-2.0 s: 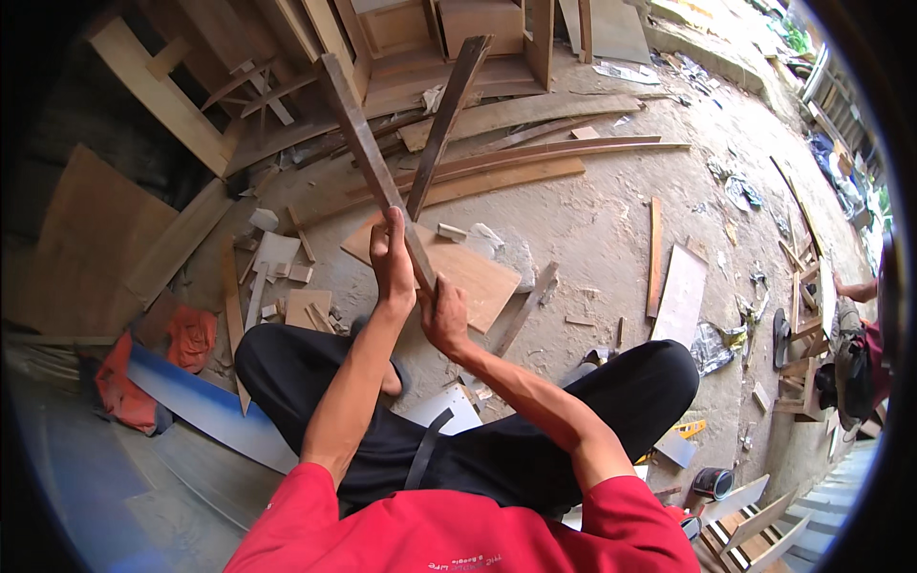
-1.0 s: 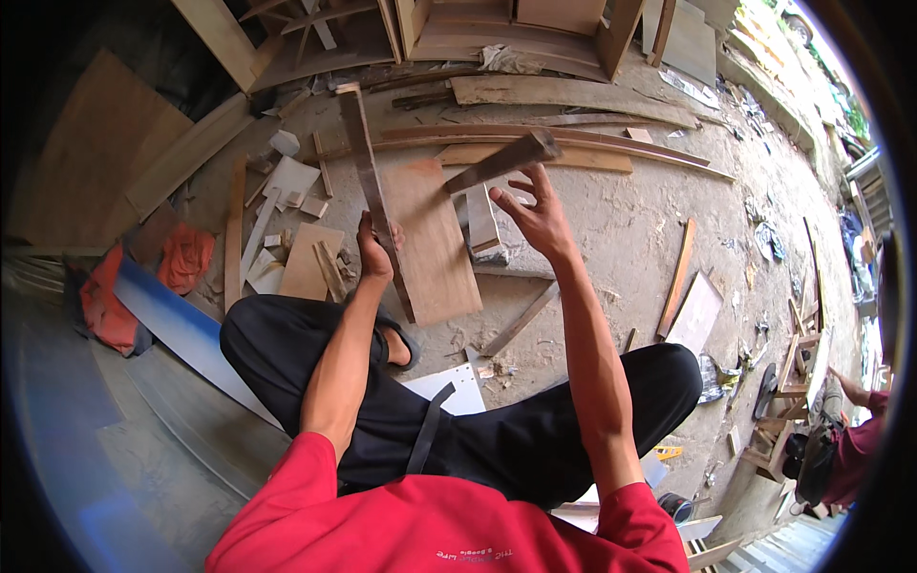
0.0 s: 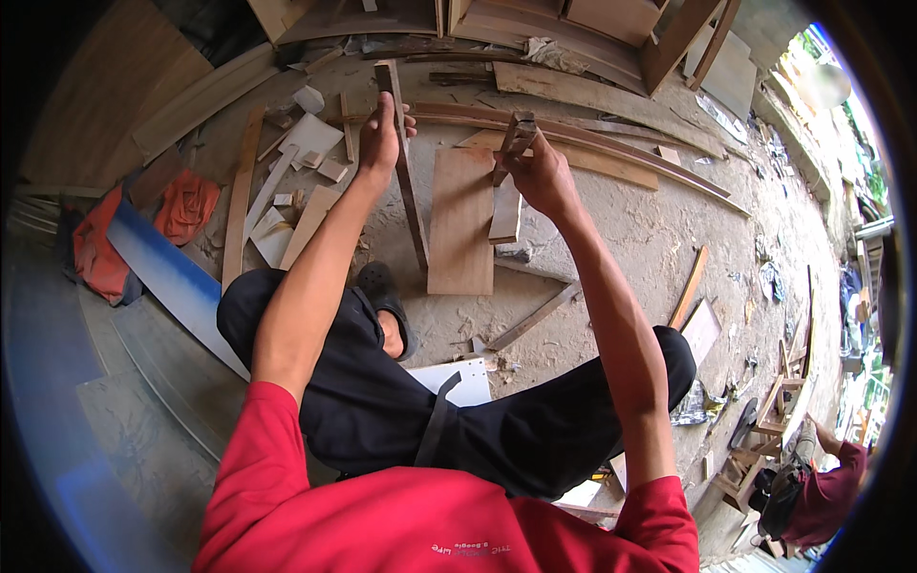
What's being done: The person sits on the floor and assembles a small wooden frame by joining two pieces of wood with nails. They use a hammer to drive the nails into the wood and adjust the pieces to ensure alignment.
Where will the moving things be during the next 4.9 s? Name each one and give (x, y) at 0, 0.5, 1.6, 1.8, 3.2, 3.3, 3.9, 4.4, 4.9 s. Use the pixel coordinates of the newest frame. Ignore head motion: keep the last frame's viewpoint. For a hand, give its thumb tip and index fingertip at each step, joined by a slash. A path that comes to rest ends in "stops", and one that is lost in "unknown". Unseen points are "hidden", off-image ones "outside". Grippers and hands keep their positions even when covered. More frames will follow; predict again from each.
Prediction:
left hand: (382, 93)/(409, 112) (393, 94)/(415, 110) (409, 119)/(389, 111) (404, 118)/(387, 112) (400, 115)/(380, 105) (400, 116)/(382, 107) (379, 111)/(363, 108) (397, 107)/(389, 112) (412, 112)/(387, 107)
right hand: (502, 157)/(514, 138) (502, 155)/(511, 140) (507, 156)/(534, 114) (499, 151)/(523, 109) (505, 152)/(525, 116) (504, 151)/(525, 115) (503, 152)/(523, 119) (498, 155)/(529, 118) (505, 154)/(529, 125)

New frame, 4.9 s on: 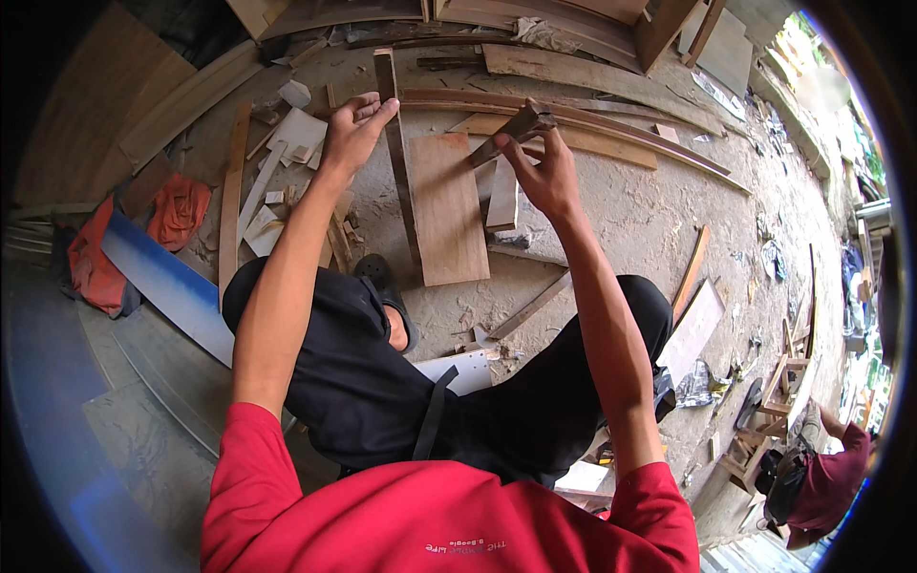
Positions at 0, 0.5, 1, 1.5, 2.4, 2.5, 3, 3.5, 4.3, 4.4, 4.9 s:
wooden frame of a board with two dark legs: (449, 211) (449, 210) (446, 209) (449, 209) (433, 204) (431, 204) (428, 204) (442, 206) (451, 210) (442, 212) (431, 216)
short pale wooden plank: (503, 195) (503, 195) (503, 195) (503, 195) (500, 187) (502, 188) (523, 197) (604, 187) (597, 259) (592, 268) (606, 265)
left hand: (399, 102)/(373, 97) (394, 100)/(367, 94) (387, 101)/(376, 100) (393, 105)/(385, 103) (386, 88)/(382, 91) (377, 87)/(373, 89) (325, 90)/(311, 105) (349, 95)/(348, 98) (388, 103)/(385, 112) (370, 102)/(367, 112) (343, 118)/(344, 130)
right hand: (500, 141)/(523, 109) (497, 143)/(522, 106) (493, 143)/(520, 104) (497, 144)/(517, 107) (505, 224)/(525, 204) (514, 224)/(530, 203) (547, 221)/(567, 199) (601, 220)/(623, 216) (589, 309)/(607, 300) (590, 312)/(604, 304) (541, 268)/(560, 261)

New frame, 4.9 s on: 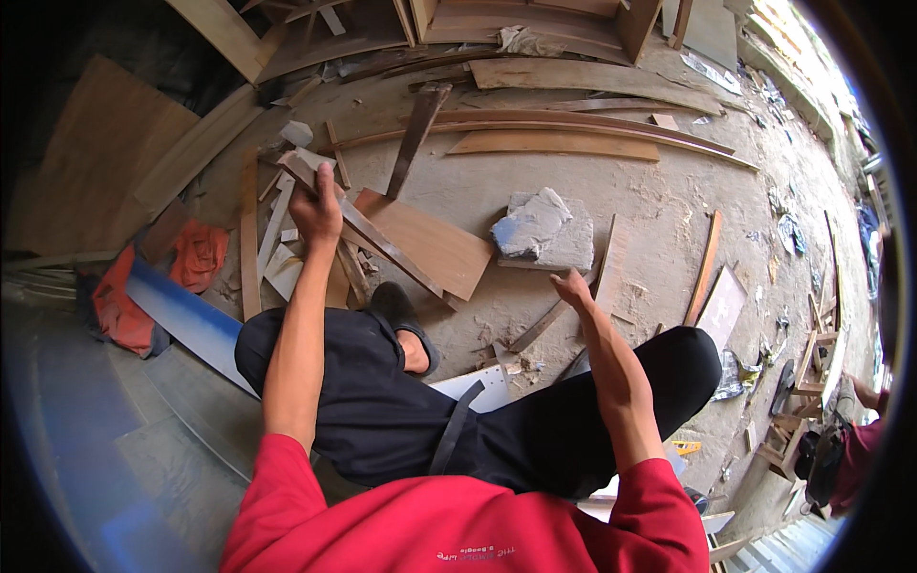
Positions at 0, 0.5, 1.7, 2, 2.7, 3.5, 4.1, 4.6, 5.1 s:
wooden frame of a board with two dark legs: (423, 245) (425, 235) (410, 221) (432, 199) (457, 174) (496, 238) (404, 188) (387, 215) (381, 224)
broken concrete chunk with blue paint: (532, 223) (532, 220) (539, 223) (606, 237) (643, 300) (648, 302) (648, 302) (648, 302) hidden
left hand: (326, 165)/(331, 174) (325, 160)/(334, 179) (301, 138)/(311, 156) (330, 98)/(342, 121) (328, 63)/(341, 89) (488, 111)/(520, 125) (347, 107)/(357, 98) (361, 128)/(361, 114) (344, 136)/(344, 125)
right hand: (548, 278)/(567, 268) (523, 231)/(533, 248) (517, 236)/(565, 216) (587, 254)/(630, 231) (626, 296)/(651, 280) (517, 216)/(541, 206) (429, 168)/(448, 159) (430, 174)/(442, 159) (426, 188)/(436, 171)

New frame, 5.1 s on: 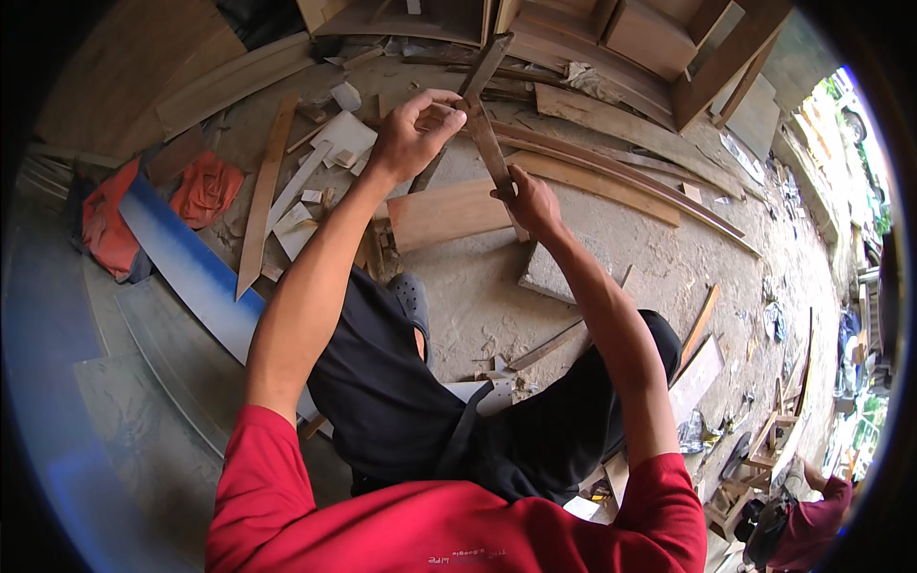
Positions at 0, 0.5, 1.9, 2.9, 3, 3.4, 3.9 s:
wooden frame of a board with two dark legs: (450, 213) (456, 201) (485, 196) stops
left hand: (462, 117)/(458, 105) (460, 102)/(453, 88) (460, 87)/(458, 69) (439, 77)/(451, 83) (437, 77)/(449, 83) (442, 76)/(454, 81) (447, 75)/(458, 74)
right hand: (495, 193)/(507, 179) (494, 187)/(506, 173) (545, 211)/(551, 200) (529, 208)/(533, 188) stops

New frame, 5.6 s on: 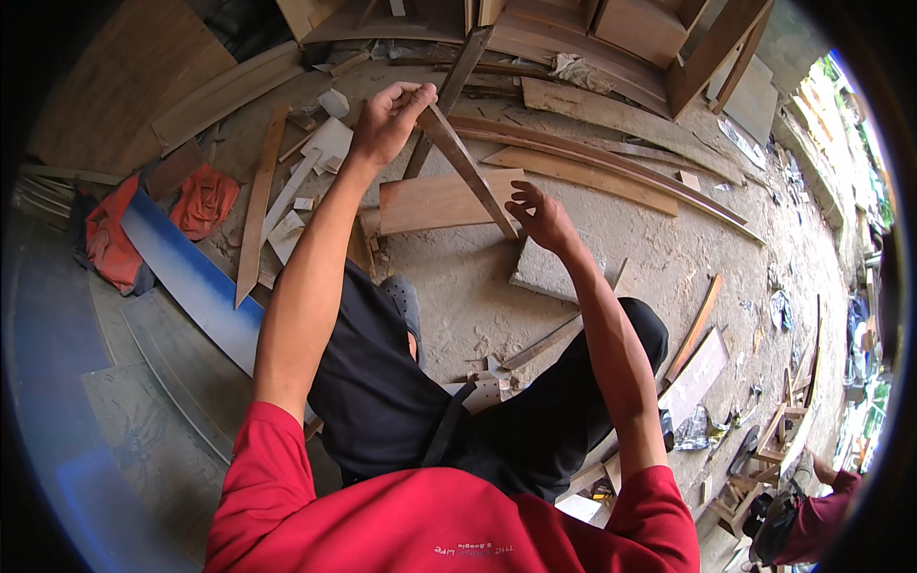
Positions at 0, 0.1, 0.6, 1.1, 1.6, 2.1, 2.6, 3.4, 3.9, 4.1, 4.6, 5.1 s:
wooden frame of a board with two dark legs: (449, 201) (449, 201) (450, 199) (451, 198) (452, 199) (449, 203) (435, 205) (428, 224) (536, 264) (543, 279) (529, 278) (560, 296)
left hand: (431, 90)/(433, 99) (432, 89)/(434, 96) (436, 90)/(431, 85) (438, 89)/(427, 73) (426, 77)/(424, 92) (414, 84)/(407, 122) (415, 97)/(406, 130) (381, 126)/(368, 137) (544, 297)/(535, 247) (562, 321)/(575, 280) (527, 309)/(549, 272) (472, 265)/(454, 231)

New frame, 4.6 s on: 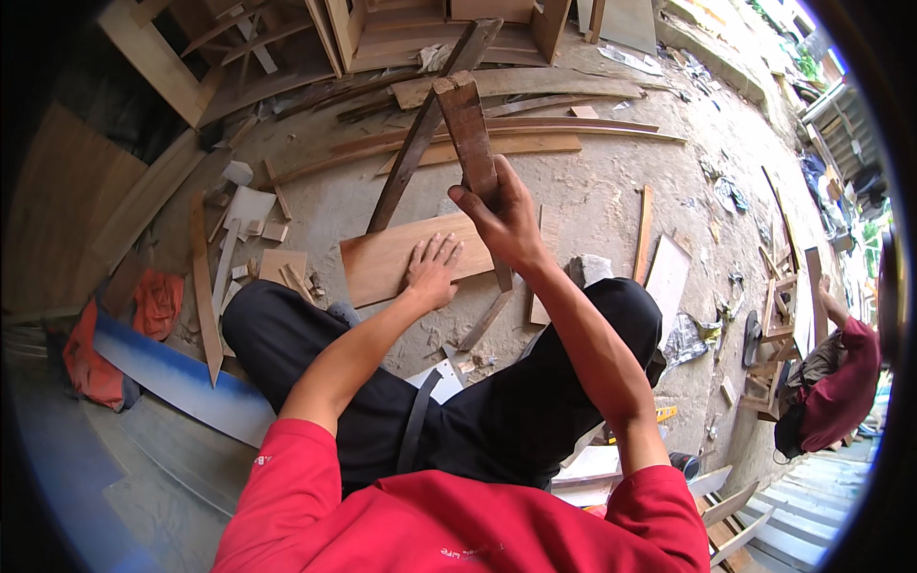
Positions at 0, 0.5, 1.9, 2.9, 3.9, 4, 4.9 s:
wooden frame of a board with two dark legs: (427, 255) (442, 254) (441, 280) (562, 292) (515, 270) (512, 269) (476, 268)
left hand: (454, 287)/(459, 245) (389, 268)/(363, 245) (494, 284)/(487, 282) (538, 239)/(521, 213) (470, 242)/(445, 265) (468, 240)/(441, 263) (430, 230)/(430, 243)
right hand: (453, 192)/(473, 176) (451, 180)/(470, 167) (463, 219)/(489, 197) (647, 255)/(655, 261) (585, 276)/(605, 254) (586, 281)/(606, 254) (573, 273)/(580, 257)

